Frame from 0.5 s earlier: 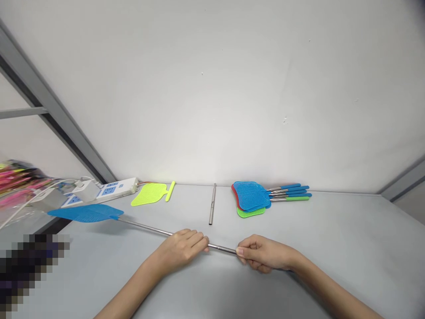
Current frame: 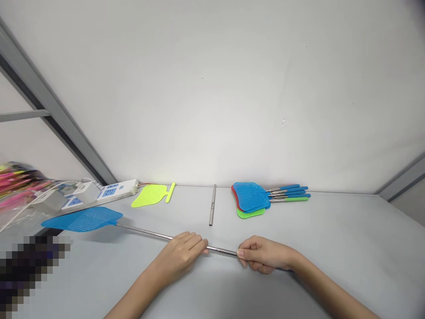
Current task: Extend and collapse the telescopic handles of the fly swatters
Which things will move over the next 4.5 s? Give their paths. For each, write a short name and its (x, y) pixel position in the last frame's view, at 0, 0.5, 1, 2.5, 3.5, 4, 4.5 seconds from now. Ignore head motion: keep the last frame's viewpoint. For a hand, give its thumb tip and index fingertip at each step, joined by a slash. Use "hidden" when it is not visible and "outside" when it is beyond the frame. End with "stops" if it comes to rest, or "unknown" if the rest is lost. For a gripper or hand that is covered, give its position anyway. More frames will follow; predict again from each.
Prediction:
blue telescopic fly swatter: (166, 237) (174, 236) (189, 227) (176, 244) stops
left hand: (204, 247)/(205, 249) (213, 251)/(217, 250) (233, 286)/(244, 284) (218, 235)/(231, 250) stops
right hand: (239, 253)/(248, 268) (240, 253)/(245, 268) (240, 246)/(243, 261) (231, 265)/(230, 276) (236, 264)/(229, 268) (236, 261)/(230, 268) (238, 262)/(238, 273)

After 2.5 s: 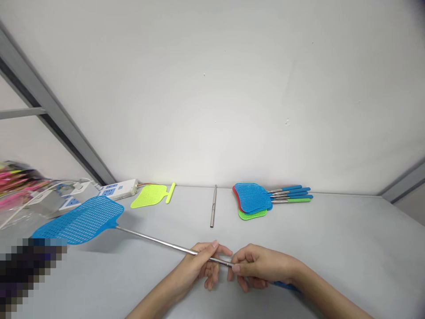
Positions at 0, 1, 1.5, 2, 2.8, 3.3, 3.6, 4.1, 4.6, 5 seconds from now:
blue telescopic fly swatter: (176, 247) (174, 248) (176, 247) (176, 247) (174, 247) (174, 247) (174, 247) (171, 241) (161, 237) (155, 233)
left hand: (219, 238)/(233, 254) (218, 242)/(233, 254) (218, 240)/(233, 257) (218, 239)/(233, 256) (216, 238)/(232, 251) (218, 239)/(233, 250) (218, 238)/(233, 251) (208, 228)/(211, 253) (197, 221)/(190, 247) (192, 218)/(182, 245)
right hand: (234, 270)/(232, 281) (238, 268)/(231, 272) (238, 266)/(232, 272) (241, 266)/(240, 277) (251, 259)/(256, 271) (252, 260)/(257, 271) (258, 270)/(261, 275) (254, 254)/(261, 269) (256, 251)/(265, 263) (262, 253)/(269, 265)

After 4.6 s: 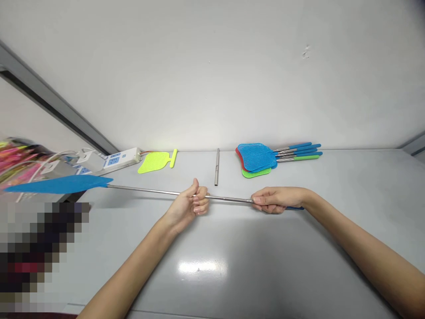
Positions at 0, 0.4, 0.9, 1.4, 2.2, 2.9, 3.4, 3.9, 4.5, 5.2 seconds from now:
blue telescopic fly swatter: (163, 192) (156, 189) (156, 199) (168, 217) (167, 202) (163, 198) (160, 196) (162, 197) (159, 199) (186, 191)
left hand: (197, 179)/(192, 200) (192, 176)/(184, 199) (206, 185)/(211, 208) (233, 204)/(242, 224) (218, 190)/(217, 212) (214, 188)/(210, 209) (212, 187)/(206, 207) (211, 188)/(203, 207) (206, 187)/(201, 208) (222, 197)/(223, 202)
right hand: (256, 201)/(265, 210) (262, 202)/(269, 212) (257, 208)/(266, 218) (242, 219)/(249, 233) (242, 214)/(253, 222) (244, 209)/(256, 220) (243, 206)/(255, 219) (242, 207)/(253, 228) (240, 207)/(244, 213) (244, 208)/(243, 218)

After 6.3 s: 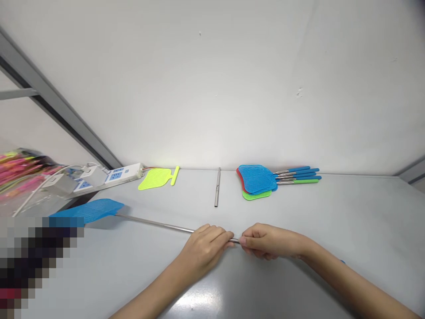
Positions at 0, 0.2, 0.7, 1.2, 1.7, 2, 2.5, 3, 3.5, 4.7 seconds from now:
blue telescopic fly swatter: (183, 229) (182, 231) (182, 229) (180, 227) (182, 225) (180, 221) (177, 216) stops
left hand: (230, 244)/(233, 240) (232, 245)/(230, 243) (231, 243)/(230, 243) (231, 243)/(225, 244) (231, 238)/(221, 242) (228, 235)/(218, 241) (223, 230)/(213, 232) (220, 227)/(209, 231) (217, 225)/(207, 229) (212, 223)/(203, 227)
right hand: (240, 241)/(253, 257) (241, 241)/(254, 257) (240, 242)/(253, 256) (239, 239)/(253, 255) (238, 236)/(250, 250) (239, 234)/(251, 247) (242, 230)/(256, 241) (246, 229)/(256, 240) (250, 227)/(260, 239) (254, 225)/(265, 237)

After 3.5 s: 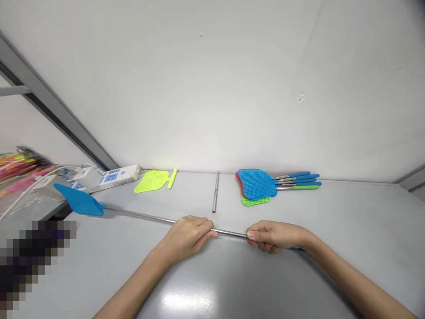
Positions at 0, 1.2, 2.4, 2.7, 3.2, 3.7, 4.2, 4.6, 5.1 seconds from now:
blue telescopic fly swatter: (174, 222) (174, 221) (177, 222) (178, 223) (177, 225) (178, 223) (180, 221) (182, 221) (184, 222)
left hand: (215, 233)/(204, 237) (210, 230)/(200, 234) (203, 230)/(193, 231) (201, 230)/(190, 231) (195, 230)/(187, 232) (193, 227)/(184, 232) (199, 226)/(189, 229) (203, 227)/(193, 229) (225, 233)/(219, 236)

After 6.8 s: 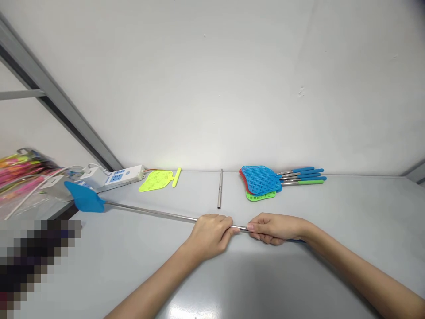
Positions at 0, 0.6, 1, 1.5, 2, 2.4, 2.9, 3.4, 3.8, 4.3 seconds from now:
blue telescopic fly swatter: (189, 219) (188, 217) (187, 217) (187, 217) (184, 215) (183, 213) (184, 212) (183, 210) (182, 210) (179, 211)
left hand: (237, 228)/(227, 234) (234, 226)/(223, 232) (230, 228)/(219, 232) (233, 226)/(222, 231) (229, 223)/(218, 229) (222, 220)/(212, 227) (222, 220)/(212, 227) (218, 216)/(208, 224) (218, 216)/(206, 224) (215, 213)/(202, 226)
right hand: (248, 228)/(261, 238) (247, 225)/(259, 237) (247, 227)/(260, 239) (251, 227)/(259, 242) (256, 226)/(264, 239) (256, 226)/(265, 238) (258, 224)/(267, 236) (264, 221)/(273, 234) stops

